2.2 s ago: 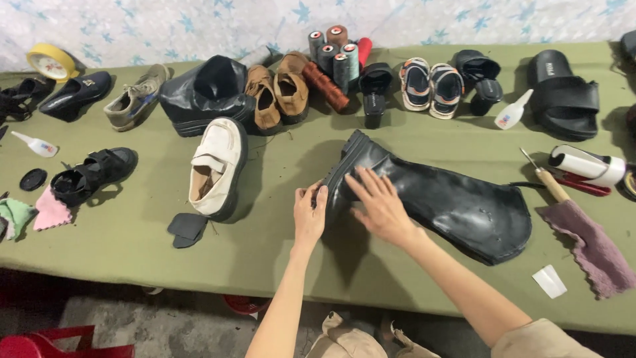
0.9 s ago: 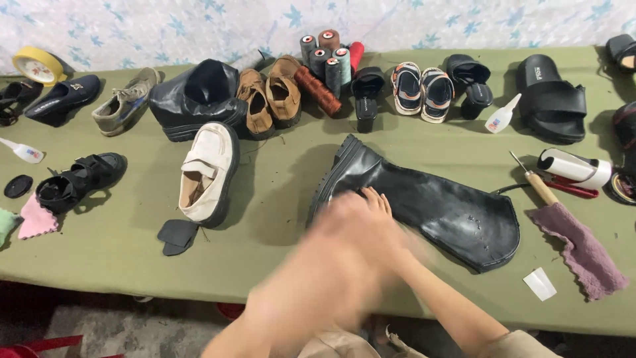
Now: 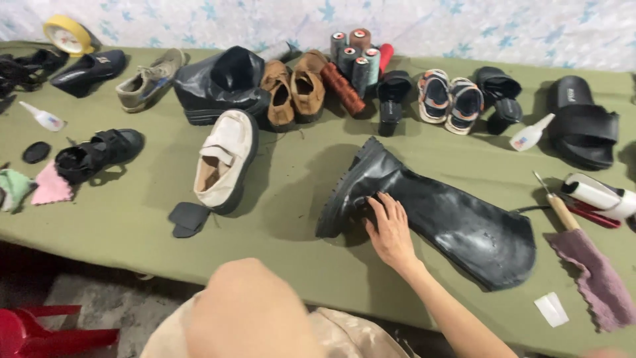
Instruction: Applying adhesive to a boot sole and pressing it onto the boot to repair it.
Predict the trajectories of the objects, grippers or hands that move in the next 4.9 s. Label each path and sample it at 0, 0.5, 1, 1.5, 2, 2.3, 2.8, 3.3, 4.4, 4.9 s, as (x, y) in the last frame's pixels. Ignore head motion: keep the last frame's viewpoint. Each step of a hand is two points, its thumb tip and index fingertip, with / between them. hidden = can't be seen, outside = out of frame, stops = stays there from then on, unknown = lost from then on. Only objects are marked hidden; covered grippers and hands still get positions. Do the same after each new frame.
tall black leather boot: (429, 211) (433, 207) (433, 209) (423, 209) (387, 178) (394, 193) (389, 207) (386, 207) (405, 232) (406, 232)
right hand: (366, 219)/(369, 199) (383, 218)/(383, 201) (392, 214)/(392, 200) (392, 176)/(404, 155) (380, 180)/(368, 170) (369, 219)/(362, 208) (340, 241)/(345, 213) (342, 240)/(343, 214) (406, 182)/(429, 176) (411, 180)/(421, 177)

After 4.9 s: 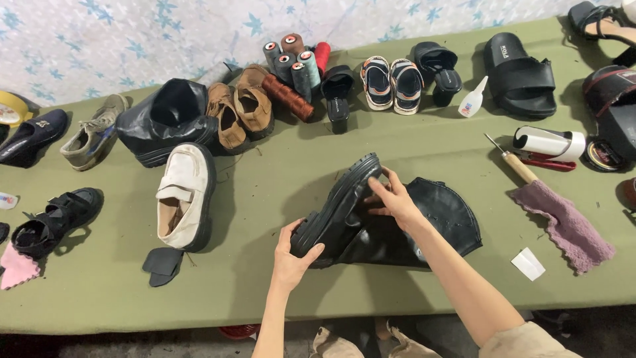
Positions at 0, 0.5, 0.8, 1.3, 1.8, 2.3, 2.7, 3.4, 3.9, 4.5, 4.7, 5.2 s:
tall black leather boot: (378, 227) (378, 227) (378, 228) (377, 227) (376, 228) (372, 222) (366, 218) (364, 216) (366, 219) stops
left hand: (324, 246)/(304, 222) (324, 247)/(304, 223) (324, 247)/(303, 222) (323, 246)/(303, 222) (323, 245)/(302, 220) (317, 240)/(300, 216) (306, 226)/(293, 206) (303, 224)/(291, 205) (303, 225)/(291, 206) (304, 227)/(293, 208) stops
right hand: (370, 175)/(382, 168) (370, 172)/(380, 169) (370, 173)/(378, 170) (369, 172)/(377, 171) (369, 172)/(377, 170) (360, 172)/(368, 146) (366, 173)/(370, 151) (365, 166)/(369, 153) (366, 167)/(371, 156) (365, 174)/(372, 152) (364, 172)/(367, 150) (366, 172)/(368, 157)

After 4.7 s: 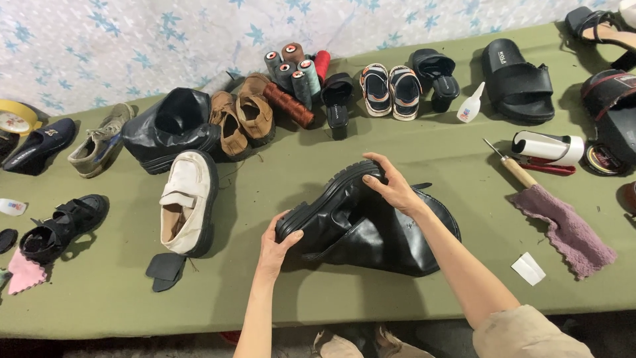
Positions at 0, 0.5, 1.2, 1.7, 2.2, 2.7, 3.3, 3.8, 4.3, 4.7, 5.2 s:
tall black leather boot: (368, 225) (368, 227) (368, 230) (370, 231) (367, 227) (379, 225) (243, 175) (280, 187) (251, 186) (250, 191) (155, 200)
left hand: (305, 232)/(293, 212) (306, 233)/(294, 213) (308, 235)/(296, 213) (308, 235)/(295, 213) (304, 230)/(273, 202) (343, 225)/(324, 206) (225, 187)/(206, 189) (288, 213)/(241, 183) (258, 210)/(226, 184) (285, 193)/(254, 161) (178, 206)/(124, 223)
right hand: (363, 176)/(366, 154) (365, 177)/(367, 162) (362, 188)/(370, 167) (367, 184)/(371, 167) (366, 181)/(381, 154) (401, 216)/(412, 194) (398, 228)/(400, 210) (401, 229)/(401, 211) (393, 216)/(395, 198) (365, 198)/(373, 178) (369, 200)/(376, 178)

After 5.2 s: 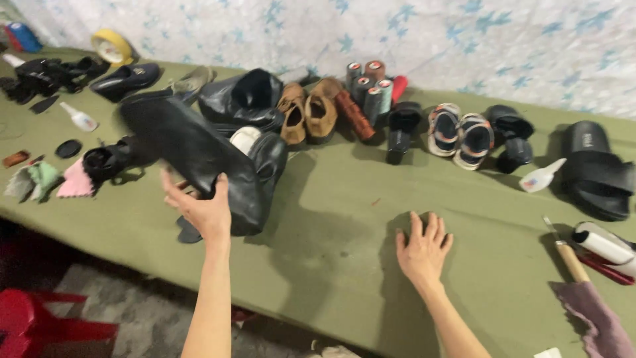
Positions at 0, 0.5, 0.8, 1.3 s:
tall black leather boot: (214, 164) (221, 205) stops
left hand: (229, 176)/(181, 175) (248, 147)/(248, 137) (274, 123)/(268, 109) (310, 113)/(316, 100)

